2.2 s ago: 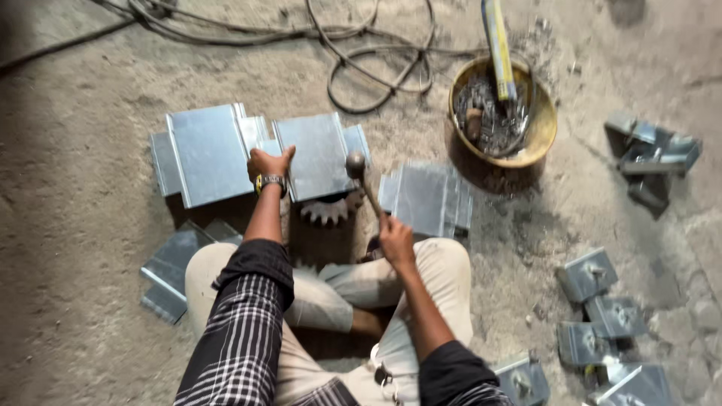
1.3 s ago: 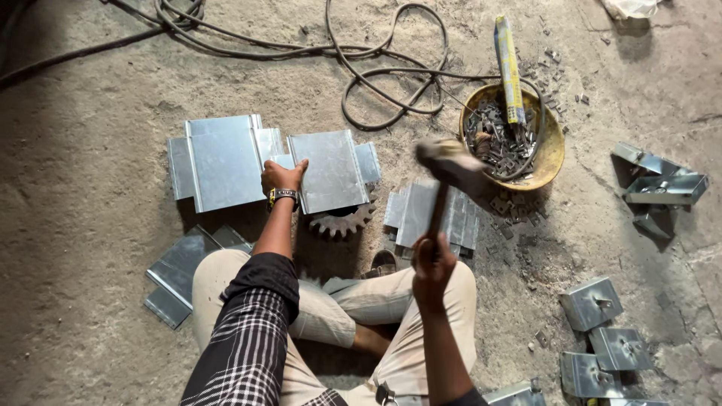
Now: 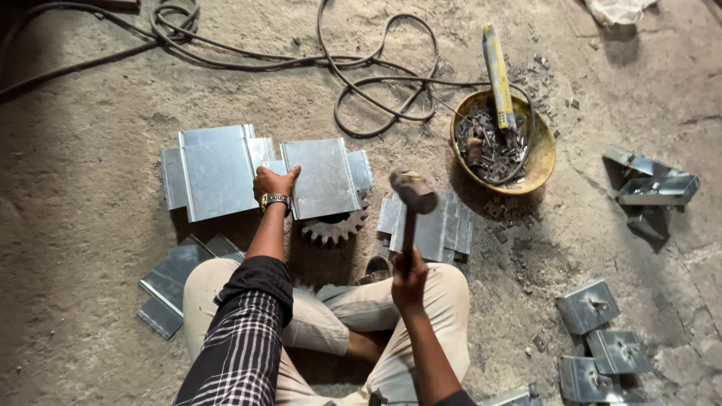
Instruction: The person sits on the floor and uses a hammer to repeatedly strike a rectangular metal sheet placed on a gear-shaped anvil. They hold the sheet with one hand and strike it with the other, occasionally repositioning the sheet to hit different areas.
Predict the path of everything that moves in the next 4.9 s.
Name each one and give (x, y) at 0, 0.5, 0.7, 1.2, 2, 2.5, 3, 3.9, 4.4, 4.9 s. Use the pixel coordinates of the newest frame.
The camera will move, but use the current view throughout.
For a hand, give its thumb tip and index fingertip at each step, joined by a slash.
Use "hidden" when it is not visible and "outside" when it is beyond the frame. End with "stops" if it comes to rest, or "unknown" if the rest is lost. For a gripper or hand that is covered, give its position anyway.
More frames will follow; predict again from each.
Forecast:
hammer with wooden handle: (412, 213) (396, 226) (371, 207) (391, 205) (379, 219) (386, 215) (377, 223) (369, 218) (378, 211) (379, 210)
rectangular metal sheet with side tabs: (319, 178) (322, 180) (320, 181) (325, 185) (324, 190) (325, 185) (325, 188) (324, 192) stops
right hand: (398, 254)/(396, 259) (389, 257)/(386, 261) (383, 250)/(379, 257) (393, 252)/(390, 257) (390, 260)/(386, 268) (392, 261)/(389, 266) (388, 259)/(387, 268) (384, 258)/(383, 266) (390, 253)/(387, 262) (389, 254)/(387, 261)

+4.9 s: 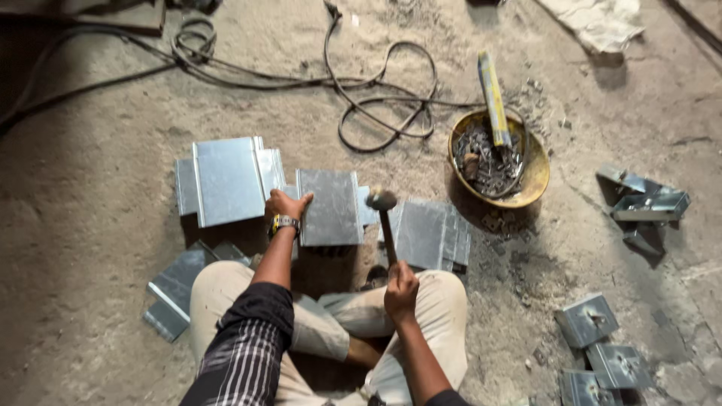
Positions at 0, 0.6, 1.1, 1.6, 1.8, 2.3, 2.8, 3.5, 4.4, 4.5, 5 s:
hammer with wooden handle: (386, 221) (374, 228) (370, 224) (372, 226) (379, 226) (379, 224) (376, 220) (376, 228) (370, 229) (373, 228) (384, 216)
rectangular metal sheet with side tabs: (329, 208) (330, 208) (330, 211) (329, 213) (331, 214) (332, 216) (330, 219) (331, 220) (328, 224) stops
left hand: (313, 196)/(279, 196) (313, 196)/(280, 197) (314, 200)/(280, 200) (313, 202)/(278, 201) (314, 204)/(281, 204) (315, 205)/(281, 205) (313, 205)/(281, 206) (314, 209)/(282, 210) (313, 213)/(281, 214) stops
right hand: (396, 264)/(394, 271) (388, 263)/(387, 267) (383, 261)/(378, 270) (391, 262)/(387, 272) (393, 266)/(390, 270) (393, 261)/(388, 271) (393, 254)/(388, 264) (395, 261)/(389, 272) (388, 264)/(385, 274) (390, 261)/(386, 265) (398, 261)/(395, 270)

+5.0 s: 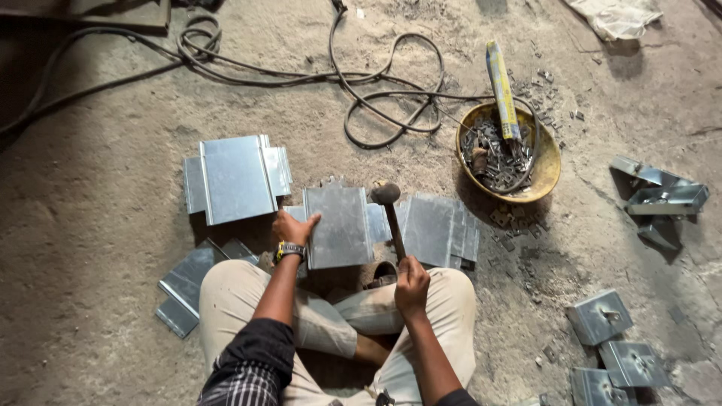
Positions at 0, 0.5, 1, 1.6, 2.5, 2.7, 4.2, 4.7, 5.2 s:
hammer with wooden handle: (391, 215) (387, 221) (381, 228) (381, 219) (385, 215) (389, 214) (386, 202) (400, 207) (388, 210)
right hand: (405, 260)/(403, 269) (403, 263)/(400, 271) (399, 260)/(395, 266) (392, 251)/(391, 262) (396, 249)/(397, 256) (400, 253)/(400, 260) (396, 240)/(392, 247) (400, 249)/(401, 256) (391, 254)/(390, 259)

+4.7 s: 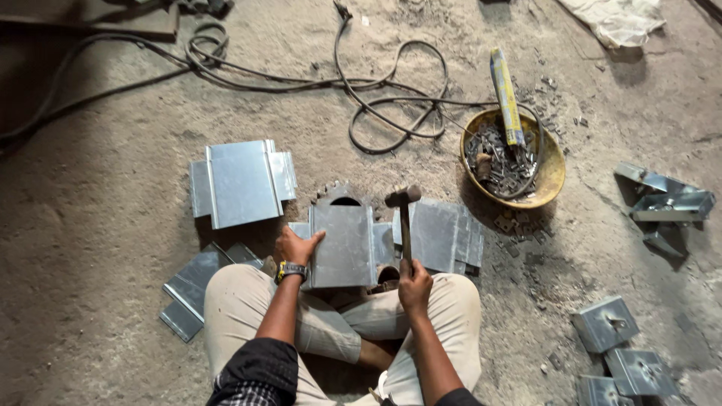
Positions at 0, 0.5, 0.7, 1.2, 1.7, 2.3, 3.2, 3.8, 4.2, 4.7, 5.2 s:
hammer with wooden handle: (404, 219) (392, 222) (382, 230) (399, 223) (400, 217) (398, 218) (400, 205) (390, 207) (393, 213) (389, 212) (392, 218)
rectangular metal sheet with side tabs: (342, 246) (343, 248) (343, 245) (343, 248) (343, 244) (333, 223) (323, 227) (321, 225) stops
left hand: (324, 235)/(293, 236) (325, 234)/(294, 236) (324, 236)/(293, 238) (323, 235)/(292, 238) (322, 234)/(291, 238) (316, 212)/(284, 217) (304, 214)/(271, 210) (303, 212)/(270, 210) stops
right hand: (404, 261)/(405, 268) (395, 266)/(394, 271) (393, 263)/(392, 268) (395, 263)/(394, 266) (399, 262)/(400, 262) (401, 267)/(400, 265) (403, 251)/(404, 245) (395, 253)/(399, 234) (402, 262)/(403, 240) (395, 255)/(400, 242) (391, 250)/(396, 238)

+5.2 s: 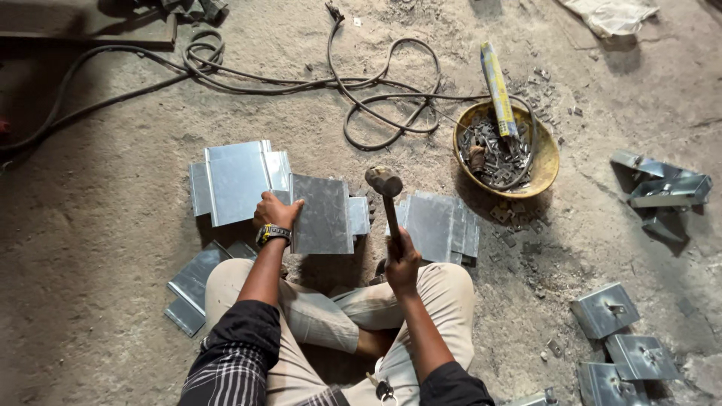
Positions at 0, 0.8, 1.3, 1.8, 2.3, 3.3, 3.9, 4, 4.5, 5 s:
hammer with wooden handle: (389, 205) (383, 197) (384, 204) (385, 210) (375, 209) (380, 209) (391, 212) (383, 221) (371, 219) (375, 212)
rectangular metal sheet with side tabs: (320, 214) (317, 208) (318, 208) (320, 203) (319, 205) (318, 204) (318, 200) (320, 202) (317, 196) (316, 193)
left hand: (301, 202)/(269, 200) (300, 198)/(268, 197) (300, 195)/(269, 196) (300, 193)/(269, 194) (300, 193)/(269, 194) (298, 184)/(267, 186) (301, 191)/(270, 191) (301, 190)/(270, 191) (299, 184)/(269, 186) (300, 183)/(269, 184)
right hand: (390, 237)/(394, 225) (393, 243)/(391, 234) (391, 247)/(392, 236) (390, 248)/(391, 240) (381, 246)/(383, 234) (395, 244)/(394, 229) (392, 254)/(396, 250) (384, 252)/(385, 252) (375, 248)/(380, 252) (387, 247)/(384, 262)

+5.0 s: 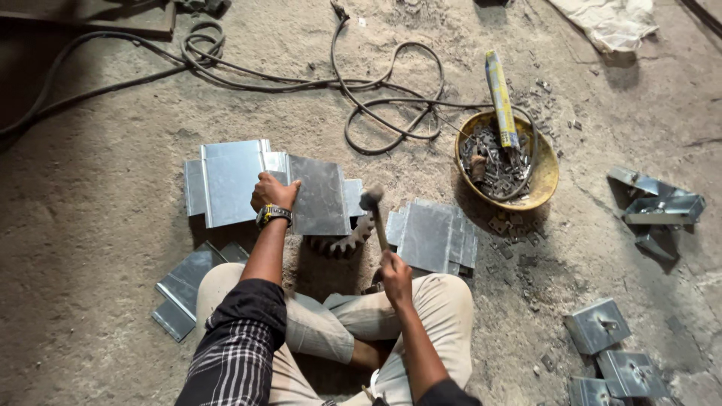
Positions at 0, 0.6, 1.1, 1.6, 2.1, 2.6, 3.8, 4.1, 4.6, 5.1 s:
hammer with wooden handle: (377, 218) (389, 221) (382, 228) (383, 219) (388, 224) (395, 220) (380, 227) (404, 219) (484, 197) (528, 159)
rectangular metal sheet with side tabs: (318, 195) (317, 194) (320, 199) (322, 202) (322, 205) (323, 223) (336, 231) (345, 237) (347, 243) (349, 244)
left hand: (302, 184)/(270, 183) (300, 184)/(270, 183) (301, 186)/(269, 184) (303, 191)/(272, 189) (303, 190)/(272, 189) (295, 232)/(280, 239) (310, 234)/(288, 222) (316, 232)/(291, 220) (318, 240)/(297, 235) (319, 238)/(299, 234)
right hand: (388, 253)/(383, 268) (389, 262)/(388, 270) (389, 262)/(389, 264) (393, 249)/(389, 257) (397, 255)/(396, 261) (405, 252)/(397, 262) (388, 260)/(387, 265) (405, 256)/(400, 262) (444, 222)/(431, 223) (483, 209)/(462, 215)

